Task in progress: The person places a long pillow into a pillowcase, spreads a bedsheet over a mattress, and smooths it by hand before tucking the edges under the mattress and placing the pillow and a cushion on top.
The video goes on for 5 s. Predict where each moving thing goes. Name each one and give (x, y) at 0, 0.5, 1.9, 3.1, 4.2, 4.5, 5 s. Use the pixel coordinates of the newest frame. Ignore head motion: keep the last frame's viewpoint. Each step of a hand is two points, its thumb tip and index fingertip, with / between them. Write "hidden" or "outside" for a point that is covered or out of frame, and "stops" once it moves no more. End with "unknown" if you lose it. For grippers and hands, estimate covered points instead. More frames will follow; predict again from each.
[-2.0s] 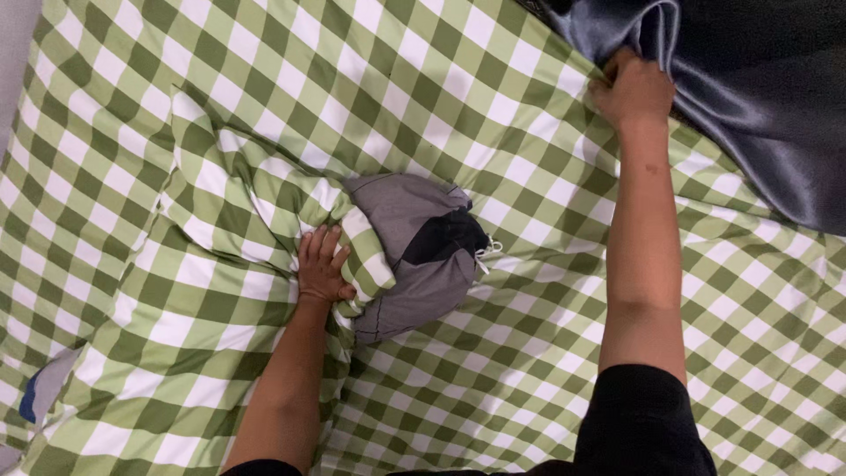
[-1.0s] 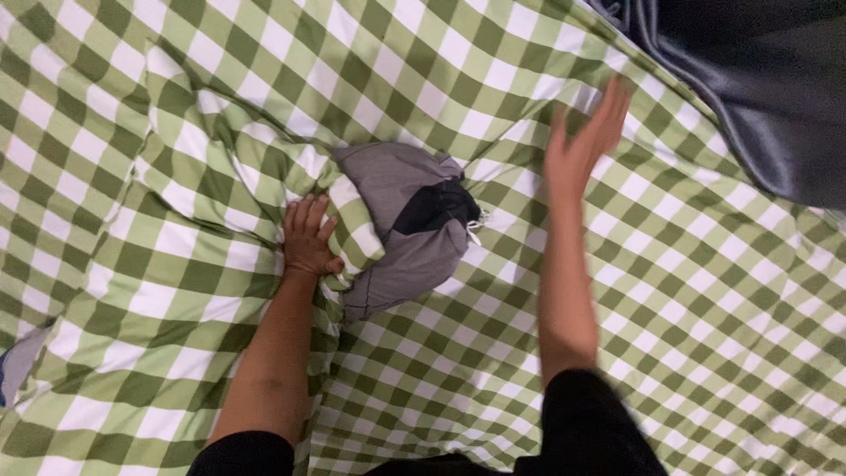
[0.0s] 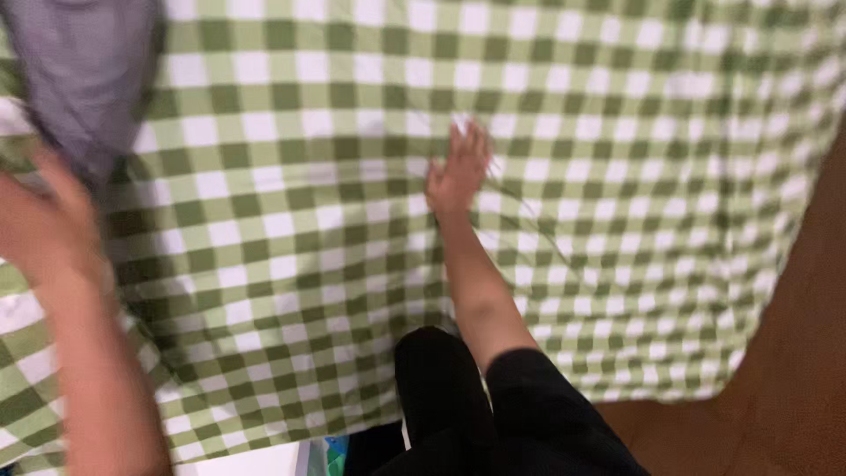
green checkered bedsheet: (370, 119) (336, 141) (463, 202) (536, 288) (594, 289) (611, 302) (633, 315)
left hand: (180, 216)/(124, 171) (366, 277)/(351, 239) (495, 421)/(487, 414) (597, 384)/(577, 371) (546, 368)/(557, 353) (563, 367)/(576, 342) (501, 378)/(510, 349)
right hand: (435, 162)/(460, 126) (425, 132)/(453, 93) (558, 305)/(605, 308) (699, 381)/(675, 368) (698, 340)/(678, 324) (701, 338)/(679, 320) (662, 389)/(645, 367)

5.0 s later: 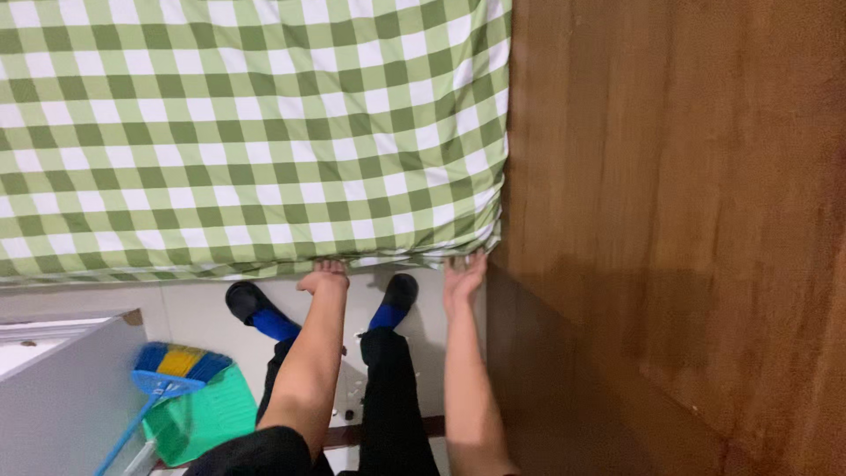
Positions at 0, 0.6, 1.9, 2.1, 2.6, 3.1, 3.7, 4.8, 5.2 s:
green checkered bedsheet: (251, 106) (254, 118) (200, 90) outside stops
left hand: (290, 280)/(317, 256) (275, 241)/(294, 227) (183, 268)/(225, 244) (132, 266)/(188, 257) (14, 444)/(96, 411) outside outside outside outside
right hand: (486, 259)/(479, 246) (490, 241)/(479, 227) (438, 291)/(410, 278) (404, 291)/(381, 281) (114, 332)/(122, 280) outside outside outside outside

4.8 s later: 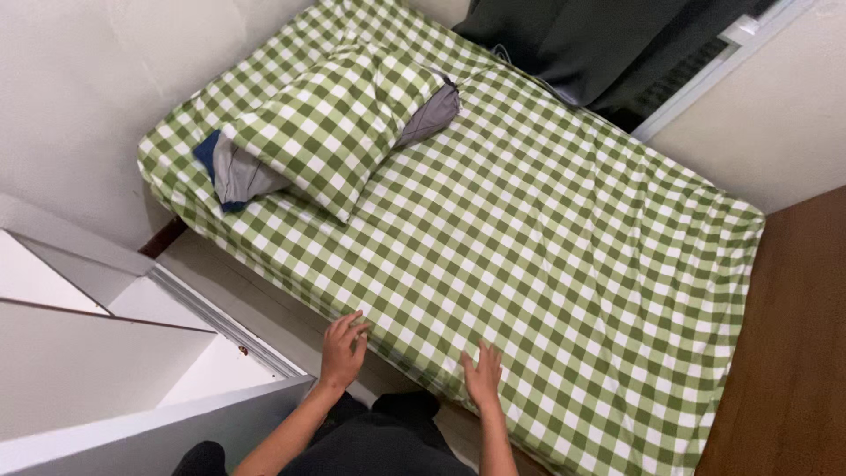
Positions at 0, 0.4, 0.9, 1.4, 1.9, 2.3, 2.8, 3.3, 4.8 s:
green checkered pillow: (337, 126) (337, 126) (337, 126) (337, 126) (337, 126) (356, 92) (421, 242) (467, 308) (676, 354)
left hand: (363, 330)/(367, 320) (373, 311)/(376, 295) (346, 259)/(347, 245) (290, 201)/(308, 178) (294, 157)/(308, 137) (329, 147)/(328, 145) (362, 280)/(356, 274) (490, 331)/(485, 333) (542, 353)/(534, 328)
right hand: (463, 342)/(480, 327) (449, 292)/(462, 271) (423, 284)/(434, 268) (403, 274)/(415, 262) (382, 270)/(393, 265) (391, 272)/(393, 272) (491, 290)/(463, 283) (536, 356)/(524, 348) (700, 427)/(720, 416)

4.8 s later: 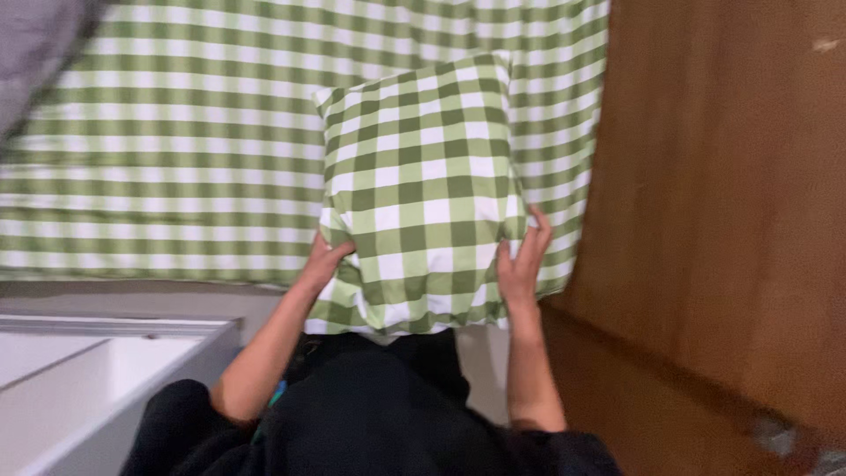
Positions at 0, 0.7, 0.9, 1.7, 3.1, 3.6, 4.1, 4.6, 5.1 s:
green checkered pillow: (416, 198) (528, 75) (531, 86) (545, 73) (567, 19) stops
left hand: (353, 242)/(343, 217) (464, 60)/(448, 42) (474, 120)/(453, 106) (441, 241)/(439, 239) (253, 419)/(241, 406) (228, 415)/(215, 409) (245, 412)/(229, 402) (206, 393)/(177, 389) outside
right hand: (504, 238)/(519, 217) (678, 27)/outside (635, 59)/(651, 47) (588, 151)/(596, 125) (297, 357)/(276, 328) (303, 337)/(284, 317) (295, 318)/(278, 302) (235, 304)/(215, 293) (144, 281)/(129, 264)

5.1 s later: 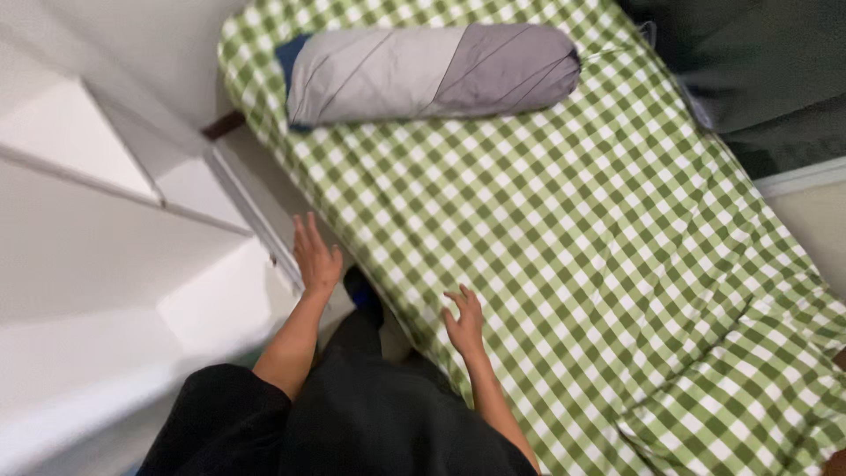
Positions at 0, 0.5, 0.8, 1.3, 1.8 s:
long gray and navy bolster pillow: (436, 73) (436, 73) (436, 73) (448, 103) (447, 101)
left hand: (336, 247)/(313, 218) (324, 184)/(315, 151) (333, 153)/(313, 123) (340, 145)/(329, 137) (352, 144)/(345, 140)
right hand: (445, 311)/(447, 293) (420, 211)/(426, 199) (412, 202)/(415, 190) (414, 181)/(430, 156) (396, 157)/(414, 121)

